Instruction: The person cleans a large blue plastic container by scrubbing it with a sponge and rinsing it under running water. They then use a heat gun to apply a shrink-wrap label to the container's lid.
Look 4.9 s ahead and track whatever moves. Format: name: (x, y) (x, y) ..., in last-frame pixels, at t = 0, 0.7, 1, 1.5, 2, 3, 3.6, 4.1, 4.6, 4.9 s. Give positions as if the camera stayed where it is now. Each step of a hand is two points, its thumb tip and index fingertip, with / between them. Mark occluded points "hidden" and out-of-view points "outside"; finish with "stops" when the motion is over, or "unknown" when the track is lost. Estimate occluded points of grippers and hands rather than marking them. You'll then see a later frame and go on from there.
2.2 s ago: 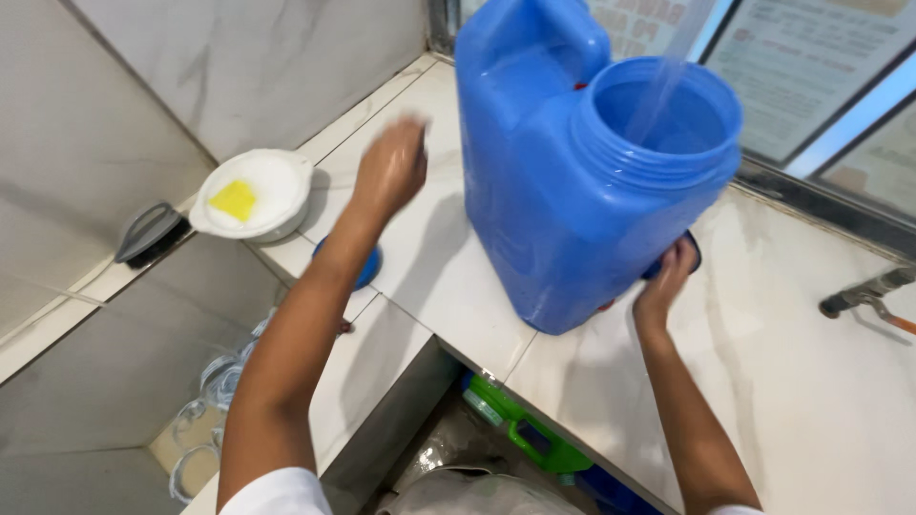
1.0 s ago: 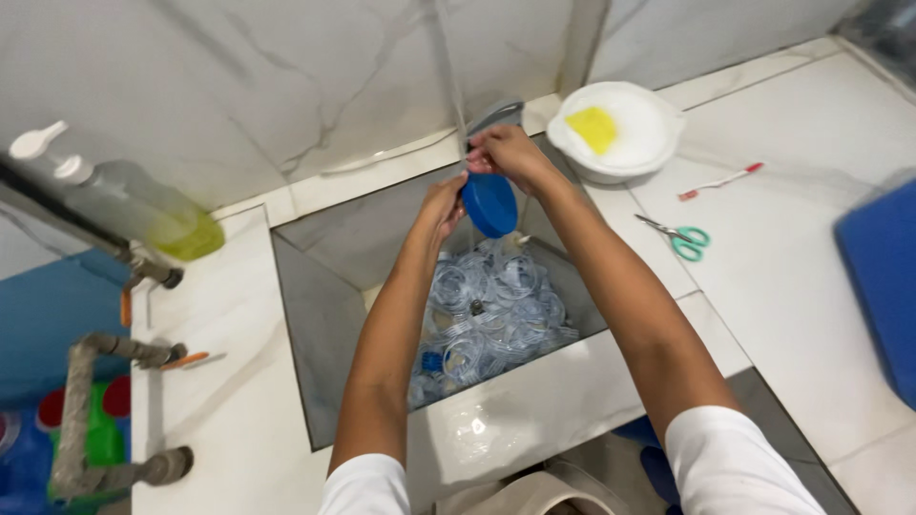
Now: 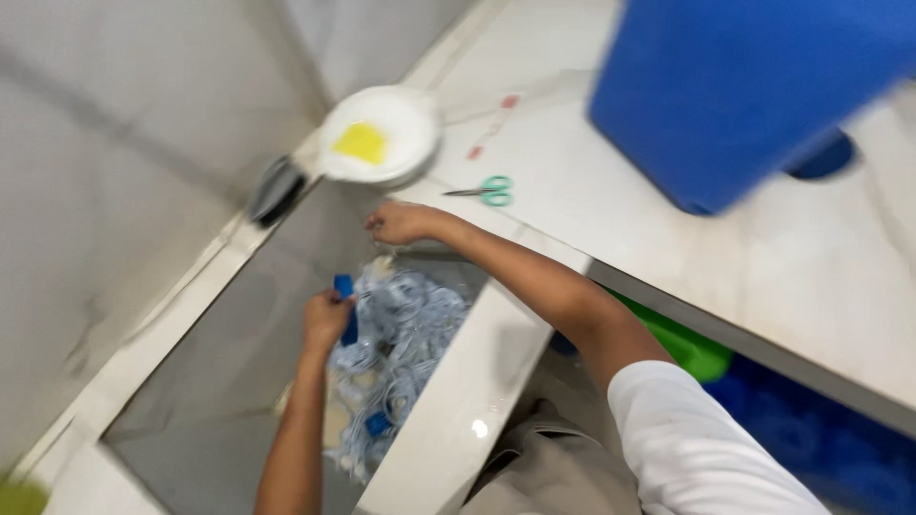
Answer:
round blue lid: (345, 309) (858, 249) outside outside outside outside outside outside outside outside
left hand: (353, 294)/(343, 302) (797, 237)/(787, 241) outside outside outside outside outside outside outside outside
right hand: (375, 233)/(368, 226) outside outside outside outside outside outside outside outside outside

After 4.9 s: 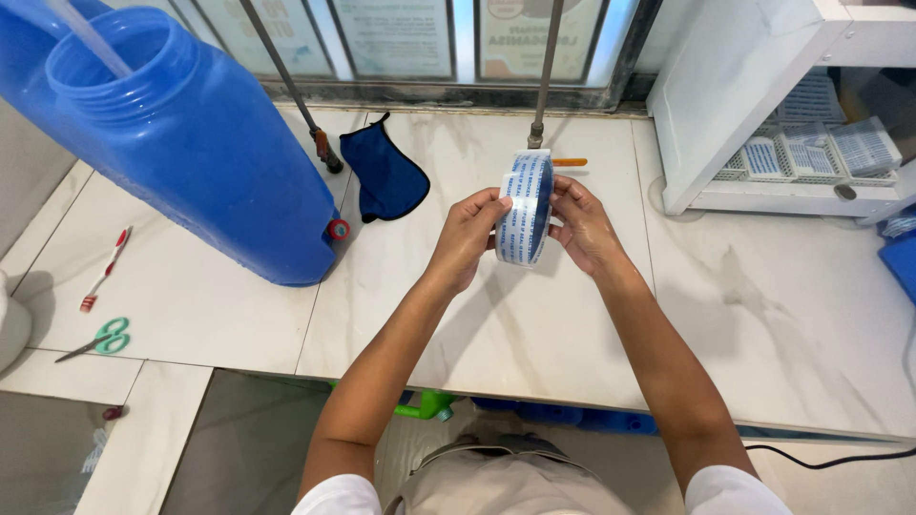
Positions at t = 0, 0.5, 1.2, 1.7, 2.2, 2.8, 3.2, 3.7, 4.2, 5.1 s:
round blue lid: (531, 207) (518, 202) (548, 183) (548, 166) (511, 158) (435, 166) (429, 166) (437, 157) (445, 144) (442, 164)
large printed shrink band: (524, 207) (515, 199) (542, 182) (549, 166) (514, 153) (437, 160) (431, 161) (438, 156) (441, 155) (433, 163)
red and black heat gun: (902, 2) (902, 2) (902, 2) outside (870, 46) (590, 257) (582, 262) (596, 274) (617, 254) (623, 207)
left hand: (506, 199)/(523, 204) (507, 193)/(518, 186) (531, 175)/(541, 166) (538, 145)/(548, 145) (502, 135)/(511, 130) (421, 144)/(424, 142) (415, 145)/(418, 145) (407, 139)/(415, 141) (399, 136)/(411, 136) (401, 162)/(407, 146)
right hand: (552, 193)/(541, 178) (543, 195)/(523, 187) (574, 181)/(563, 167) outside (835, 104)/(838, 81) (570, 298)/(567, 286) (560, 307)/(559, 292) (574, 317)/(571, 304) (604, 304)/(590, 292) (629, 256)/(599, 254)

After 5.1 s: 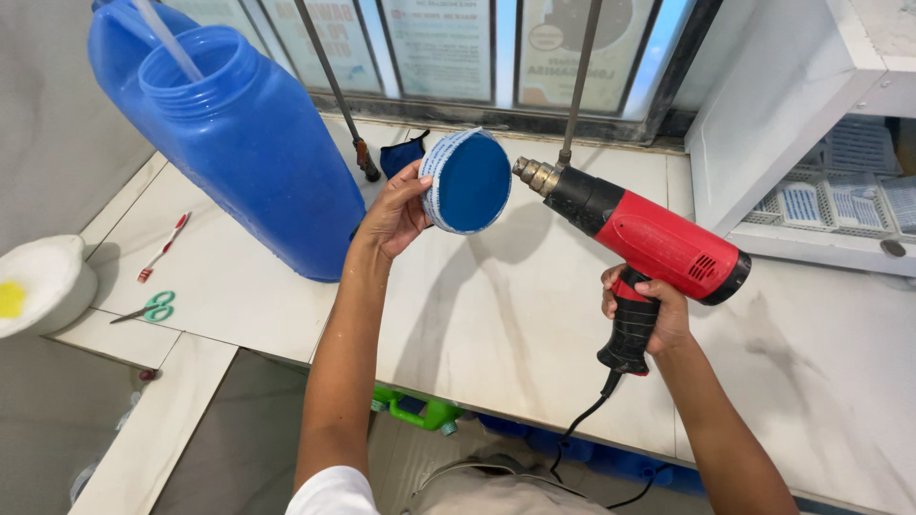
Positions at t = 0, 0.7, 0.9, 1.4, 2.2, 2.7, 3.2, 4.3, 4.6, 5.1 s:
round blue lid: (469, 182) (471, 177) (456, 173) (440, 180) (447, 171) (441, 178) (414, 260) (413, 272) stops
large printed shrink band: (461, 180) (459, 177) (448, 175) (439, 165) (448, 161) (444, 175) (417, 260) (415, 273) stops
red and black heat gun: (647, 239) (627, 236) (620, 258) (595, 271) (614, 306) (606, 284) (552, 260) outside (897, 268) (555, 234)
small printed shrink sleeve: hidden hidden hidden hidden hidden hidden hidden (794, 196) (630, 242) (387, 265)
left hand: (431, 176)/(439, 163) (434, 164)/(452, 159) (421, 161)/(444, 161) (414, 176)/(434, 157) (441, 156)/(453, 145) (480, 221)/(492, 201) (443, 285)/(451, 271) (755, 214)/(782, 183) (616, 246)/(613, 234) (377, 272)/(373, 269)
right hand: (645, 287)/(616, 283) (619, 290)/(599, 283) (610, 311)/(596, 297) (576, 318)/(580, 298) (595, 347)/(600, 332) (599, 331)/(599, 311) (555, 310)/(547, 286) outside (832, 334)/(788, 287) (561, 282)/(528, 259)

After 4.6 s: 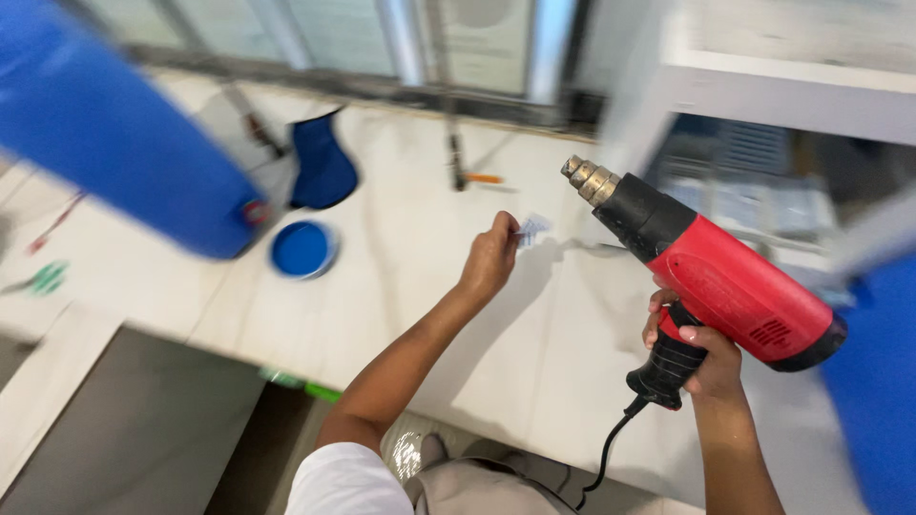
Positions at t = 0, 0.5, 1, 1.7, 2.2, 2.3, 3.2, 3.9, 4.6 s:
red and black heat gun: (719, 275) (438, 217) (404, 221) (400, 221) (408, 223) (408, 221) (371, 225) (369, 223) (433, 218)
small printed shrink sleeve: (531, 230) (287, 246) (284, 246) (266, 223) (290, 217) (290, 220) (291, 228) (292, 225) (263, 220)
left hand: (518, 234)/(515, 222) (285, 251)/(282, 247) (287, 240)/(292, 243) (296, 239)/(291, 223) (319, 227)/(320, 224) (320, 226)/(321, 222) (298, 231)/(307, 223) (290, 226)/(304, 220) (335, 262)/(347, 254)
right hand: (686, 333)/(660, 284) (439, 271)/(416, 245) (402, 270)/(386, 247) (397, 270)/(386, 248) (408, 267)/(394, 250) (409, 267)/(395, 255) (371, 262)/(372, 262) (369, 252)/(369, 257) (437, 274)/(428, 252)

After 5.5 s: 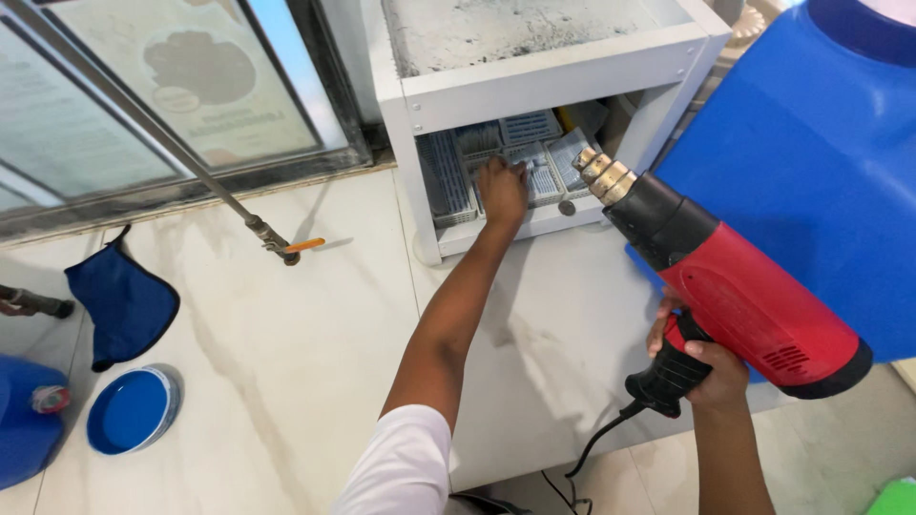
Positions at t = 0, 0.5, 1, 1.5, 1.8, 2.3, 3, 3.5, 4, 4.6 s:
red and black heat gun: (737, 293) (541, 237) (23, 308) outside outside outside outside outside outside outside
small printed shrink sleeve: hidden (316, 243) outside outside outside outside outside outside outside outside
left hand: (523, 172)/(521, 167) (309, 250)/(307, 244) outside outside outside outside outside outside outside outside
right hand: (694, 350)/(668, 293) (530, 307)/(497, 261) (79, 394)/(51, 363) outside outside outside outside outside outside outside

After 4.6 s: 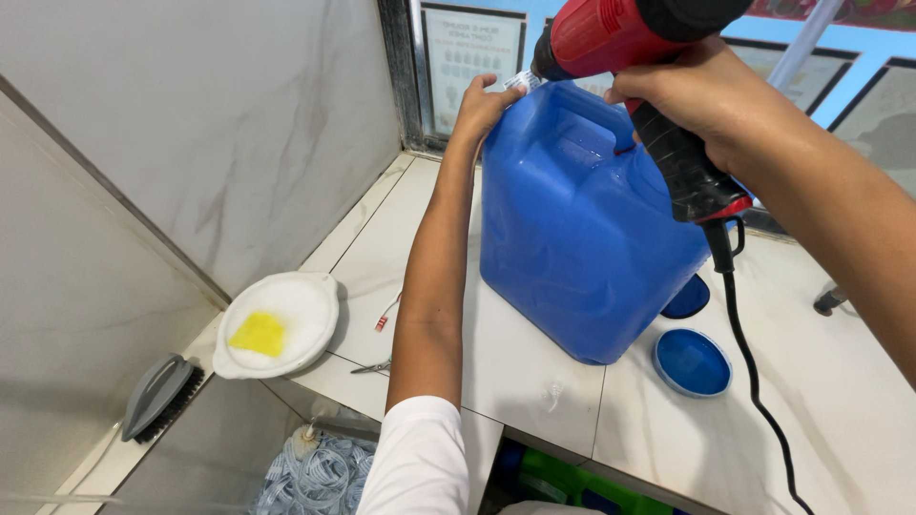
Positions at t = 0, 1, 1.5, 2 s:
red and black heat gun: (623, 31) (715, 132) outside outside
left hand: (538, 71)/(503, 59) (414, 182)/(399, 146) outside outside
right hand: (611, 103)/(617, 74) (722, 237)/(719, 219) outside outside

